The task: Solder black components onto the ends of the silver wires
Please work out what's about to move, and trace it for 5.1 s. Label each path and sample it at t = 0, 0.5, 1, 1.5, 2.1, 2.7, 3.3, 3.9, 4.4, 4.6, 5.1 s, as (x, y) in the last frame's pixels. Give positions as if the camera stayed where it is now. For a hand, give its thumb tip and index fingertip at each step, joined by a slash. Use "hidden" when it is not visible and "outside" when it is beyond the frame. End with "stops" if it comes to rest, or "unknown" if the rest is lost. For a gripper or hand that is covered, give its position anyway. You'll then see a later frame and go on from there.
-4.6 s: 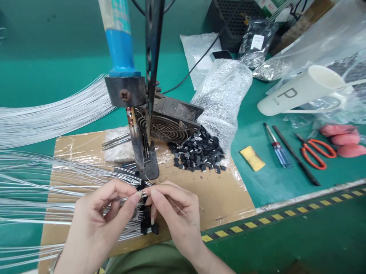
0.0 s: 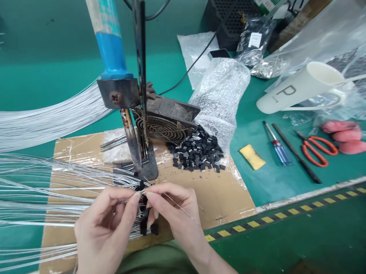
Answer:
thin solder wire: (177, 205) (178, 205) (181, 198) (181, 201) (189, 194) (195, 205) (193, 200) (183, 204) (180, 204) (186, 201) (181, 201)
small black component: hidden hidden hidden hidden hidden (178, 164) (163, 184) (148, 189) (148, 190) (153, 187) (149, 189)
left hand: (132, 198)/(132, 200) (134, 198)/(131, 201) (137, 204)/(137, 207) (136, 199)/(134, 201) (136, 192)/(135, 191) (136, 194)/(138, 194) (135, 192)/(133, 195) (137, 191)/(135, 194) (137, 192)/(137, 195) (138, 190)/(138, 194) (142, 194)/(143, 200)
right hand: (145, 194)/(144, 197) (146, 196)/(144, 197) (148, 198)/(149, 203) (149, 195)/(146, 199) (185, 176)/(160, 178) (179, 168)/(175, 171) (164, 181)/(160, 183) (151, 188)/(149, 193) (149, 192)/(149, 196) (154, 186)/(151, 188) (151, 188)/(146, 189)

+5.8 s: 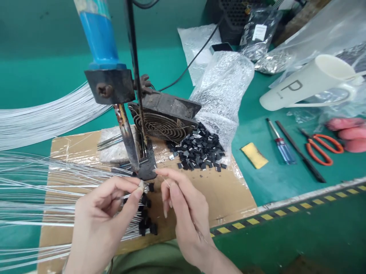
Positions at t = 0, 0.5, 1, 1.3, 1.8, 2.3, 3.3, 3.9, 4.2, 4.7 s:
small bunch of silver wires: (86, 204) (81, 200) (79, 199) (78, 198) (78, 197) (78, 196) (76, 197) stops
thin solder wire: (184, 204) (175, 201) (183, 212) (184, 211) (181, 208) stops
small black component: (146, 187) (141, 181) (141, 179) (142, 176) stops
left hand: (139, 190)/(140, 196) (134, 184)/(135, 189) (134, 182)/(134, 187) (134, 180)/(133, 185) (131, 178)/(131, 180) (131, 178)/(131, 179) (132, 178)/(132, 180) stops
right hand: (172, 186)/(155, 174) (166, 190)/(164, 198) (156, 190)/(162, 203) (154, 189)/(160, 203) (153, 187)/(158, 202) (152, 188)/(158, 201) (152, 186)/(157, 201) stops

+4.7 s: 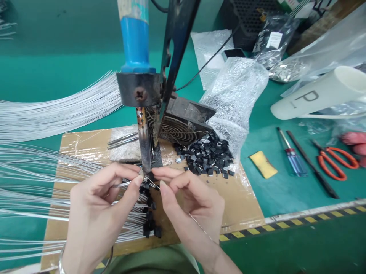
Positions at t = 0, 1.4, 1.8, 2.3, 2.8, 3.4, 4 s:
thin solder wire: (189, 213) (186, 215) (185, 216) (185, 216) (185, 215) (187, 218) (233, 200)
left hand: (141, 179)/(141, 182) (140, 180)/(141, 183) (139, 181)/(141, 184) (141, 182)/(141, 185) (139, 183)/(141, 187) (138, 182)/(141, 187) (85, 151)/(84, 147)
right hand: (158, 187)/(165, 201) (158, 188)/(162, 202) (158, 187)/(161, 202) (156, 187)/(159, 200) (157, 187)/(158, 199) (158, 187)/(161, 199) (210, 172)/(212, 182)

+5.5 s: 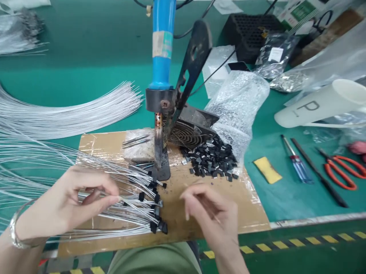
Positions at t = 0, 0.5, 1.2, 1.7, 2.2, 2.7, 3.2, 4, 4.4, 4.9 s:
thin solder wire: (212, 209) (184, 215) (186, 217) (192, 200) (189, 206) (188, 201) (191, 197) (190, 200) stops
small bunch of silver wires: (71, 169) (86, 174) (95, 175) (98, 178) (100, 178) (100, 177) (101, 177) (103, 188) stops
left hand: (117, 196)/(113, 209) (132, 195)/(128, 205) (152, 201)/(154, 205) (148, 191)/(144, 200) (150, 191)/(148, 200) (147, 192)/(147, 202) (149, 195)/(147, 207) (148, 192)/(148, 197) (149, 189)/(148, 194) (148, 189)/(147, 196)
right hand: (186, 191)/(183, 202) (150, 204)/(156, 214) (158, 201)/(157, 211) (179, 184)/(161, 192) (158, 191)/(153, 193) (158, 191)/(156, 194) (160, 193)/(159, 198) (162, 187)/(157, 191) (162, 188)/(155, 188) (158, 189)/(154, 193)

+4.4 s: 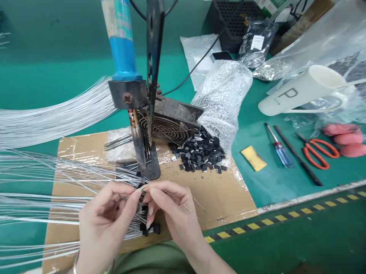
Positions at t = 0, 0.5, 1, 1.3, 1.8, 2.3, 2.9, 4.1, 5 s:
thin solder wire: (177, 200) (176, 202) (179, 200) (181, 195) (181, 198) (189, 198) (205, 205) (187, 204) (188, 205)
small black component: hidden hidden hidden hidden hidden hidden (185, 163) (152, 187) (150, 191)
left hand: (136, 192)/(136, 198) (136, 193)/(135, 200) (137, 194)/(138, 199) (138, 197)/(140, 202) (138, 195)/(140, 197) (138, 193)/(138, 193) (136, 193)/(136, 194) (141, 193)/(142, 200) (143, 193)/(145, 200)
right hand: (149, 191)/(142, 192) (145, 193)/(142, 196) (147, 192)/(146, 197) (149, 195)/(151, 200) (151, 192)/(149, 197) (163, 182)/(159, 181) (187, 169)/(182, 168) (153, 190)/(149, 184) (153, 189)/(148, 188)

